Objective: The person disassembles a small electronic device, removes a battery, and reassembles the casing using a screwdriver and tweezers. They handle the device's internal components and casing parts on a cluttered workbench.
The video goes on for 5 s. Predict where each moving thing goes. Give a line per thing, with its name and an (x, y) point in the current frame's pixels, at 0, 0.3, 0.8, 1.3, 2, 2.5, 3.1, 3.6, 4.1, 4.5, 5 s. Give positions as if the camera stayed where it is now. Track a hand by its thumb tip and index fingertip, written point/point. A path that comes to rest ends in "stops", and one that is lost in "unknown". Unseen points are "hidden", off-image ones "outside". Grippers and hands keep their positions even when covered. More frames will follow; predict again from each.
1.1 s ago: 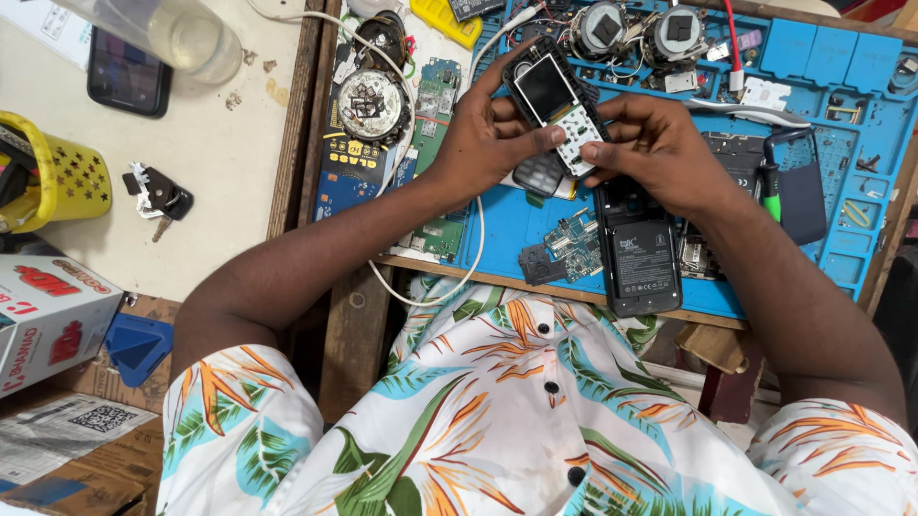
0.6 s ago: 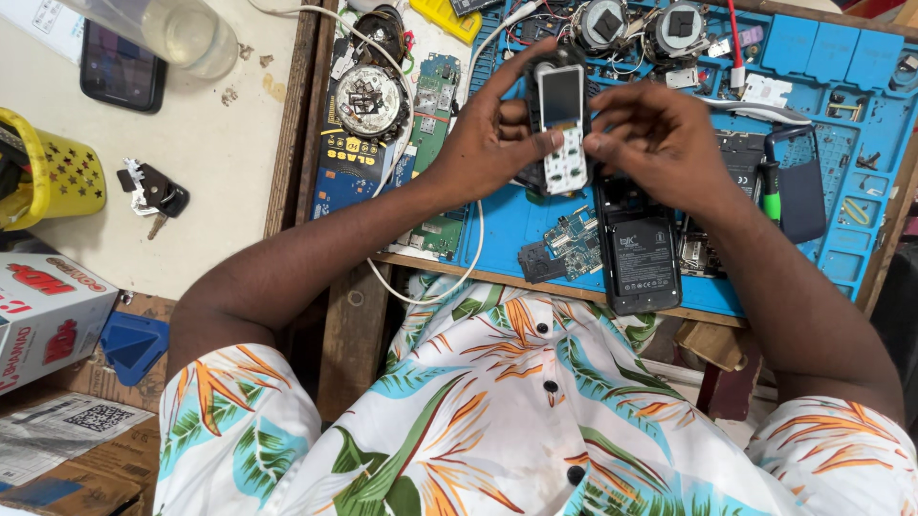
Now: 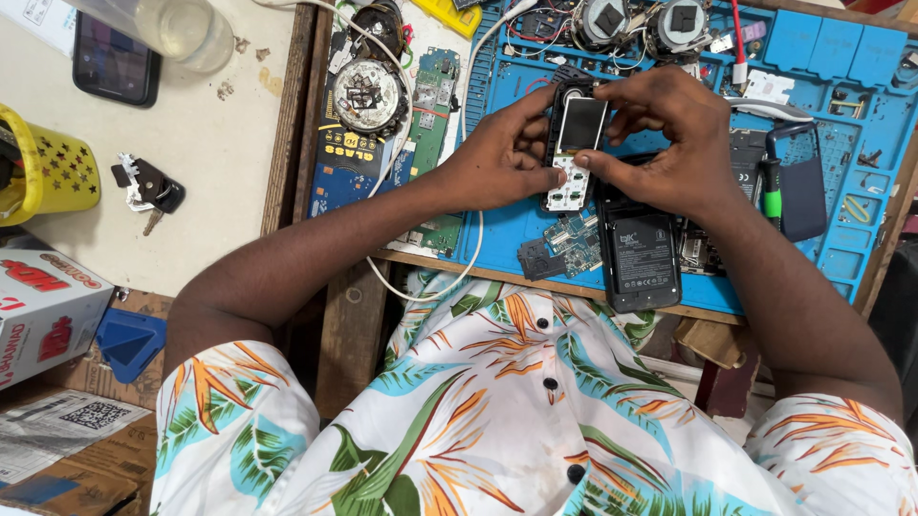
left hand: (563, 177)/(572, 81) (566, 163)/(579, 94) (564, 156)/(573, 92) (565, 121)/(579, 109) (561, 126)/(574, 102) (566, 158)/(572, 65) (563, 160)/(571, 64) (562, 152)/(568, 59) (562, 158)/(570, 62) (561, 153)/(569, 61) (560, 147)/(563, 62)
right hand: (582, 156)/(602, 92) (580, 156)/(594, 95) (585, 155)/(609, 67) (593, 143)/(609, 66) (592, 144)/(602, 77) (597, 124)/(608, 70) (600, 117)/(610, 69) (588, 147)/(607, 58) (588, 151)/(605, 60) (588, 148)/(606, 59) (589, 140)/(607, 59)

